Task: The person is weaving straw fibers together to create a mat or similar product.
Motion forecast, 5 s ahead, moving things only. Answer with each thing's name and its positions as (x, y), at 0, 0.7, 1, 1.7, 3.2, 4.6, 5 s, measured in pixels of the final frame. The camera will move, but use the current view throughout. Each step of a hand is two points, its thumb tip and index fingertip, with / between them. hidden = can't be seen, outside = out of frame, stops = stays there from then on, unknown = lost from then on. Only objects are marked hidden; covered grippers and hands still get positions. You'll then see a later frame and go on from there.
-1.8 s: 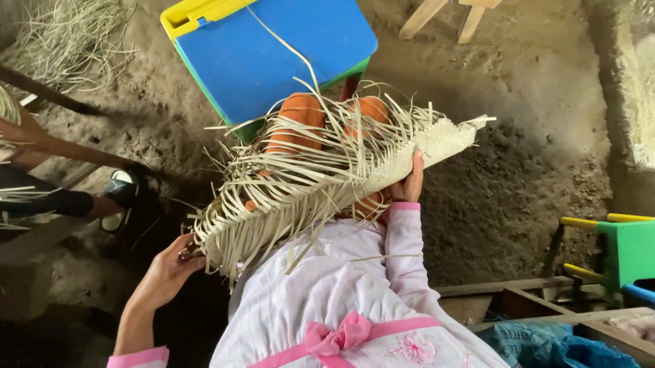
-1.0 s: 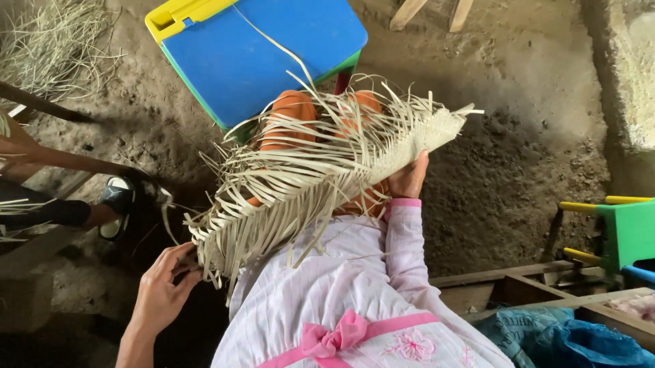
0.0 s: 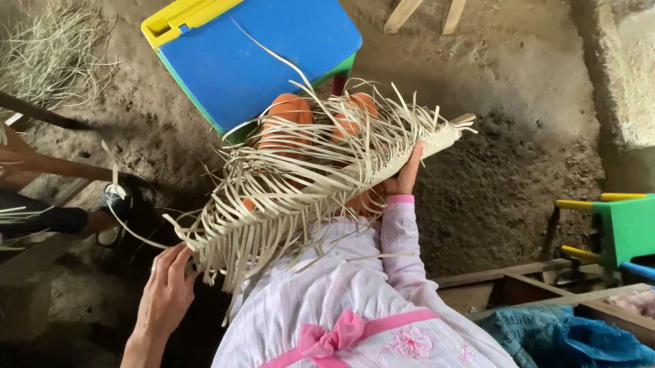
partly woven straw mat on a wooden slat: (325, 188) (318, 180) (308, 180) (308, 178) (330, 161) (329, 153) (331, 150)
left hand: (196, 273)/(189, 247) (177, 239)/(172, 231) (162, 235)/(159, 227) (167, 243)/(160, 220) (319, 171)/(307, 178) (315, 149)/(312, 157) (322, 150)/(315, 159)
right hand: (425, 143)/(401, 124) (416, 139)/(397, 142) (406, 140)/(393, 145) (402, 136)/(399, 148) (341, 159)/(339, 154) (328, 158)/(333, 157) (328, 167)/(328, 167)

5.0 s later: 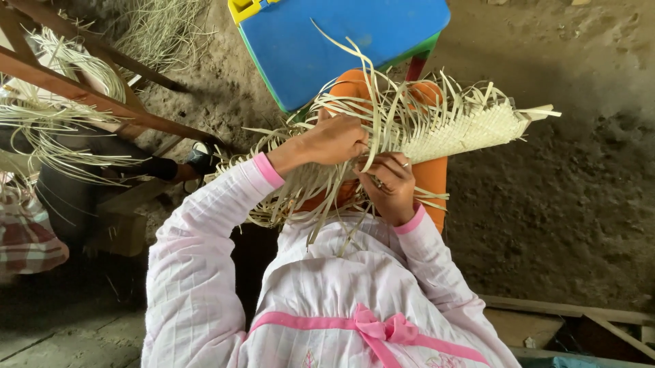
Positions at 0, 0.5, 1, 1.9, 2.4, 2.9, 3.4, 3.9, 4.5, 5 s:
right hand: (360, 167)/(359, 168) (373, 164)/(372, 168) (368, 162)/(364, 167) (380, 147)/(381, 148) (365, 170)/(370, 166) (447, 160)/(438, 141) (376, 170)/(374, 166) (371, 165)/(369, 174) (387, 151)/(386, 147) (378, 170)/(385, 167)

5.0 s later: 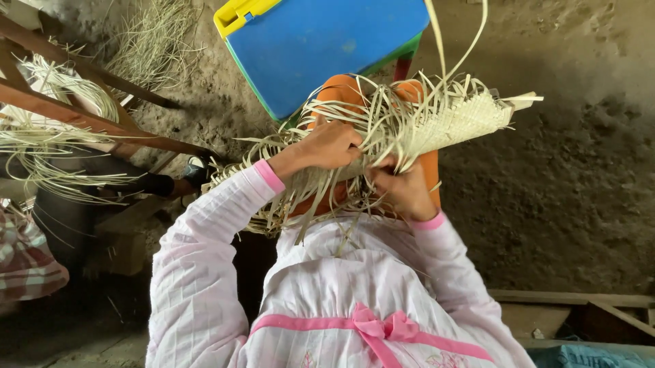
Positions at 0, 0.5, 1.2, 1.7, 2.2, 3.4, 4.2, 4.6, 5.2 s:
left hand: (356, 150)/(344, 161) (363, 156)/(349, 162) (363, 151)/(347, 161) (363, 150)/(349, 161) (363, 151)/(349, 159) (362, 150)/(347, 158) (367, 156)/(354, 157) (369, 153)/(353, 159) (363, 152)/(350, 158)
right hand: (365, 168)/(372, 164) (365, 181)/(372, 172) (360, 168)/(356, 167) (362, 165)/(363, 170) (369, 163)/(359, 167) (369, 164)/(378, 165) (370, 170)/(376, 166) (371, 161)/(370, 170) (384, 145)/(386, 145)

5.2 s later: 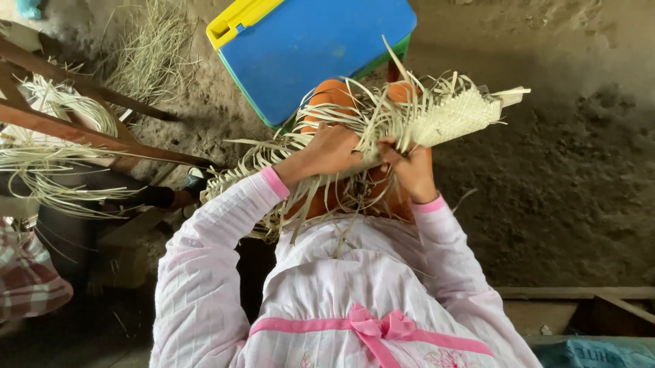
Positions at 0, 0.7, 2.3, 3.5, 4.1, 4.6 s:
partly woven straw mat on a wooden slat: (357, 149) (357, 148) (354, 144) (338, 150) (332, 151) (333, 150)
left hand: (357, 153)/(345, 160) (361, 148)/(345, 156) (354, 132)/(348, 139) (334, 111)/(329, 121) (344, 137)/(342, 143) (342, 133)/(335, 141)
right hand: (376, 146)/(379, 146) (370, 166)/(374, 162) (572, 206)/(569, 227) (350, 169)/(354, 169) (345, 158)/(346, 156) (345, 154)/(348, 157)

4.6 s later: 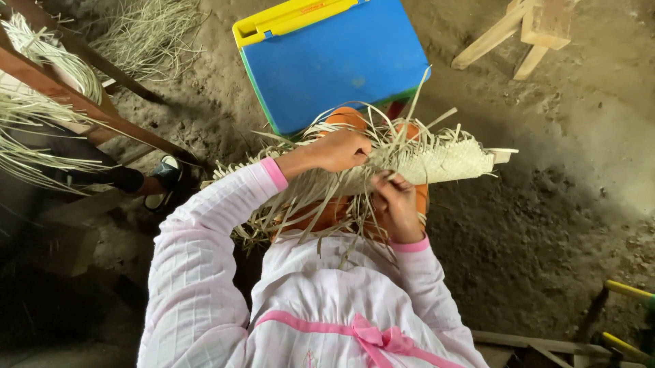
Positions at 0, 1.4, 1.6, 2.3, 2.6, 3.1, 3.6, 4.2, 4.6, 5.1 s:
left hand: (364, 156)/(356, 162) (371, 161)/(369, 164) (369, 165)/(362, 166) (372, 168)/(373, 169) (374, 164)/(378, 171) (367, 166)/(381, 172) (377, 163)/(372, 163) (379, 165)/(372, 167) (383, 165)/(386, 163) (380, 164)/(393, 155)
right hand: (371, 177)/(373, 181) (378, 172)/(396, 159) (393, 165)/(399, 162) (384, 186)/(400, 174) (385, 177)/(389, 174) (365, 202)/(369, 198) (370, 207)/(377, 200) (379, 181)/(386, 169) (397, 172)/(399, 162) (397, 170)/(433, 158)

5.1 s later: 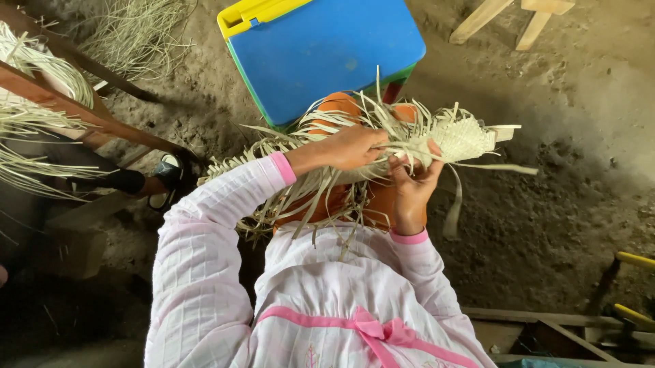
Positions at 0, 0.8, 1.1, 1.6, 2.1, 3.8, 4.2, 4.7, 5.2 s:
partly woven straw mat on a wooden slat: (355, 158) (356, 160) (355, 159) (357, 160) (358, 159) (368, 158) (370, 161) (367, 162) (373, 160)
left hand: (376, 151)/(389, 141) (375, 154)/(399, 148) (376, 162)/(384, 163) (369, 156)/(382, 147) (372, 156)/(383, 150) (380, 14)/outside (339, 116)/(341, 122) (359, 152)/(349, 154) (356, 153)/(349, 159)
right hand: (392, 156)/(429, 142) (390, 162)/(404, 163) (377, 176)/(386, 180) (378, 174)/(393, 182) (379, 161)/(383, 161) (451, 246)/(454, 256) (472, 171)/(479, 171) (381, 162)/(385, 152) (369, 152)/(368, 147)

